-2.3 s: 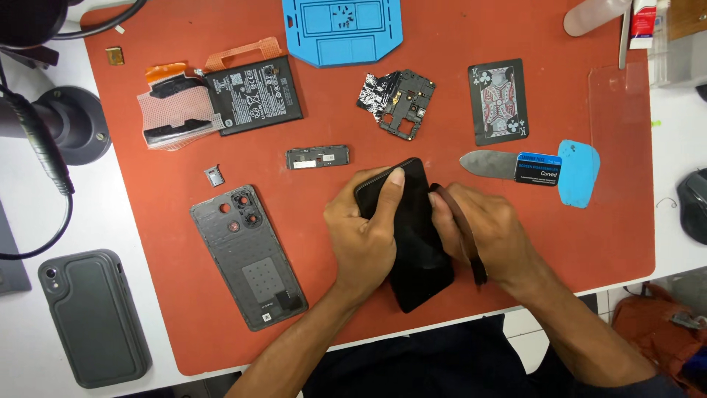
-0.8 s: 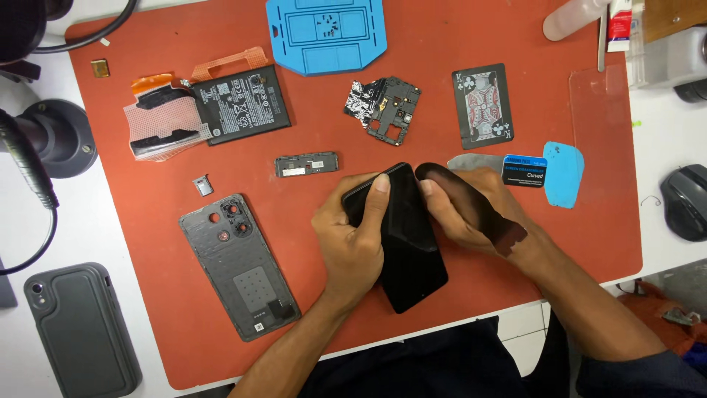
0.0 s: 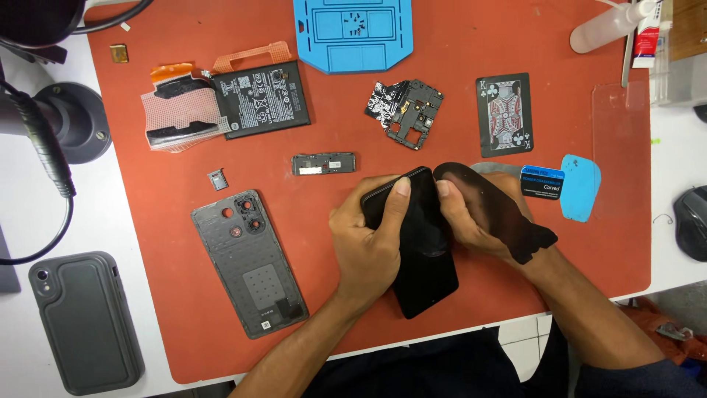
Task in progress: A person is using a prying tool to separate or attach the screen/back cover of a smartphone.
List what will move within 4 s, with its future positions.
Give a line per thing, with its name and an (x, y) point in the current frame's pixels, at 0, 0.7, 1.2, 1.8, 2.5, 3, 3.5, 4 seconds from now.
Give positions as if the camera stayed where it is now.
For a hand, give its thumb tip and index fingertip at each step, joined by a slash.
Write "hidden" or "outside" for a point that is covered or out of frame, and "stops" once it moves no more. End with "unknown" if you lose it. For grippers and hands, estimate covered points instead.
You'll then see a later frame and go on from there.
thin flexible metal pry tool: (494, 210) (475, 221) (484, 259) (500, 276) (487, 275) (504, 307) (499, 229) (488, 213)
left hand: (403, 180)/(408, 180) (403, 181)/(409, 182) (405, 183)/(414, 194) (401, 187)/(409, 197) (400, 183)/(409, 198) (388, 178)/(394, 199) (390, 179)/(400, 194) (396, 176)/(404, 191)
right hand: (440, 172)/(455, 210) (437, 189)/(460, 226) (447, 244)/(487, 279) (434, 270)/(458, 258) (458, 245)/(469, 270) (468, 284)/(471, 294) (453, 204)/(458, 233) (442, 177)/(460, 217)

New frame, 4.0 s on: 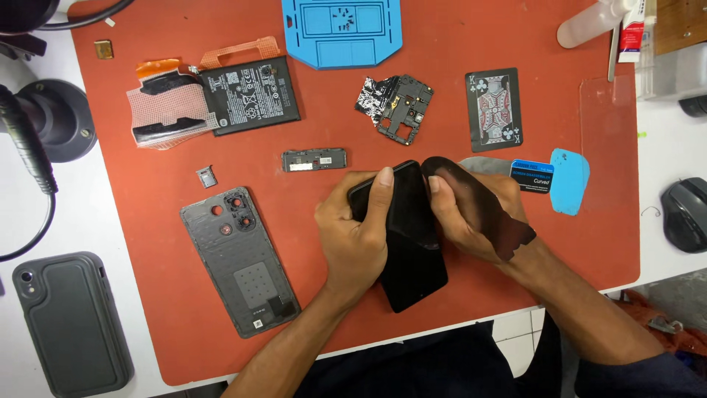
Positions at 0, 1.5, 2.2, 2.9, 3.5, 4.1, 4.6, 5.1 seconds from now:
thin flexible metal pry tool: (479, 206) (477, 287) (553, 252) (563, 202) (498, 163) (457, 184) (494, 171) (483, 186)
left hand: (387, 169)/(396, 185) (375, 168)/(387, 190) (376, 169)/(364, 213) (382, 167)/(388, 184) (373, 164)/(379, 178) stops
right hand: (434, 170)/(452, 210) (441, 264)/(468, 295) (498, 253)/(514, 272) (509, 193)/(507, 216) (448, 162)/(453, 163) (416, 183)/(422, 177) (434, 165)/(434, 172) (428, 167)/(436, 166)

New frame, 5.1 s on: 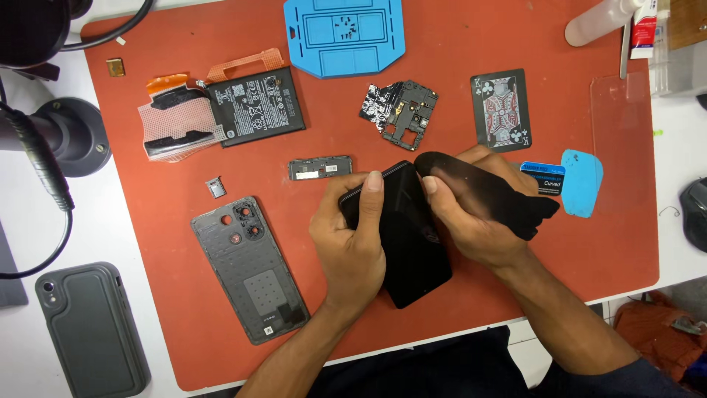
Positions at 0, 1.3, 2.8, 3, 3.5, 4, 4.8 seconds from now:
black smartphone: (399, 234) (399, 236) (371, 224) (371, 225) (372, 226) (375, 230) (390, 240)
thin flexible metal pry tool: (486, 193) (469, 217) (464, 208) (453, 207) (437, 207) (439, 213) (456, 224)
left hand: (374, 179)/(383, 186) (407, 186)/(385, 189) (373, 171)/(352, 177) (371, 173)/(353, 179) (369, 174)/(352, 180) (375, 176)/(360, 182) (392, 178)/(379, 187)
right hand: (431, 175)/(439, 174) (428, 189)/(434, 199) (411, 172)/(420, 196) (406, 173)/(420, 199) (403, 177)/(425, 205) (403, 184)/(430, 214) (423, 205)/(453, 239)

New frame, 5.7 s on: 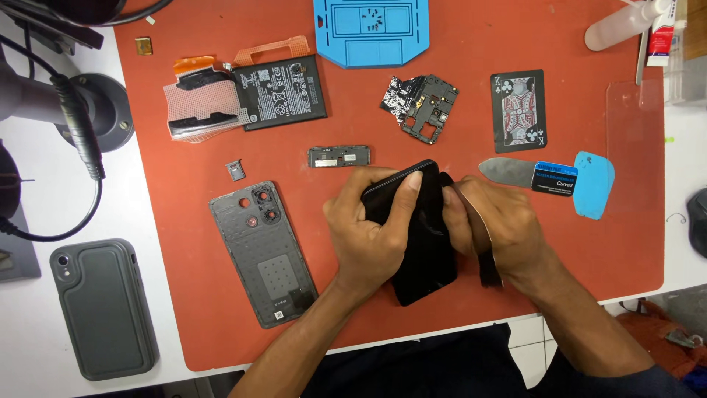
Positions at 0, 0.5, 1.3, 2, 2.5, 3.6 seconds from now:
thin flexible metal pry tool: (474, 227) (475, 253) (484, 292) (564, 264) (562, 257) (519, 230)
left hand: (416, 172)/(407, 180) (402, 162)/(396, 172) (405, 164)/(399, 178) (410, 166)/(401, 175) (395, 182)/(375, 177) (428, 197)/(405, 182)
right hand: (448, 190)/(454, 212) (450, 218)/(463, 245) (462, 259)/(473, 276) (507, 264)/(526, 278) (557, 291)/(570, 253) (485, 233)/(496, 223)

